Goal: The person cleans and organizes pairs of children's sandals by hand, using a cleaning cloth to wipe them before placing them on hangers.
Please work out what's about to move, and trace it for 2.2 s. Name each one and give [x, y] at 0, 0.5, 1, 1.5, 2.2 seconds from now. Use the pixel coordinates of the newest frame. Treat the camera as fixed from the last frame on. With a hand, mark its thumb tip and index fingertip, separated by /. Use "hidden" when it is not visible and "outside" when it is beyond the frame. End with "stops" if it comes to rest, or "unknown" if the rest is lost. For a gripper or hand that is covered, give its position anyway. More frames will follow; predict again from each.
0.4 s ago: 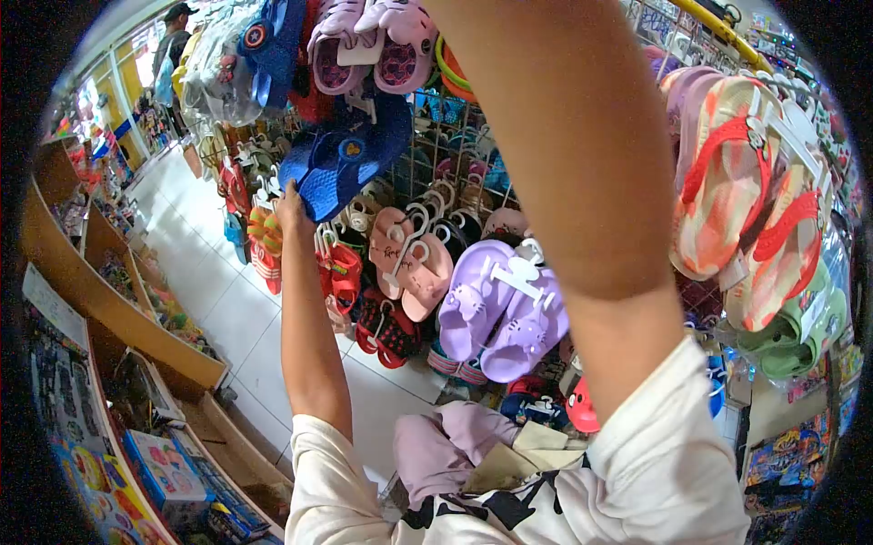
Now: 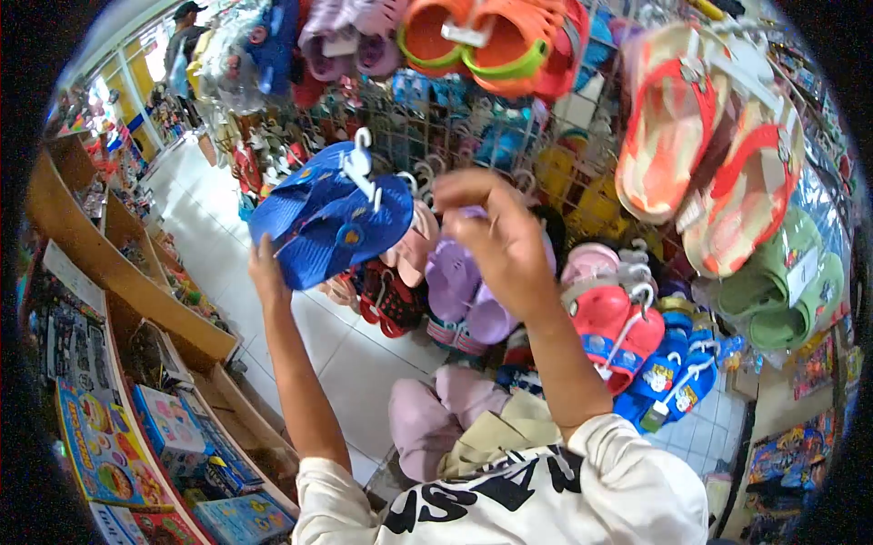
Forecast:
blue flip-flop: [306, 191] [450, 399] [473, 416] [461, 425] [444, 402]
blue flip-flop: [346, 236] [483, 451] [501, 463] stops
white plastic sandal hanger: [359, 168] [496, 406] [523, 424] [505, 428] [502, 427]
left hand: [264, 234]/[270, 232] [387, 428]/[376, 418] [416, 443]/[399, 434] [429, 458]/[402, 445] [416, 428]/[409, 421]
right hand: [448, 220]/[442, 198] [526, 416]/[538, 372] [539, 419]/[540, 404] [517, 424]/[523, 418] [519, 418]/[514, 415]

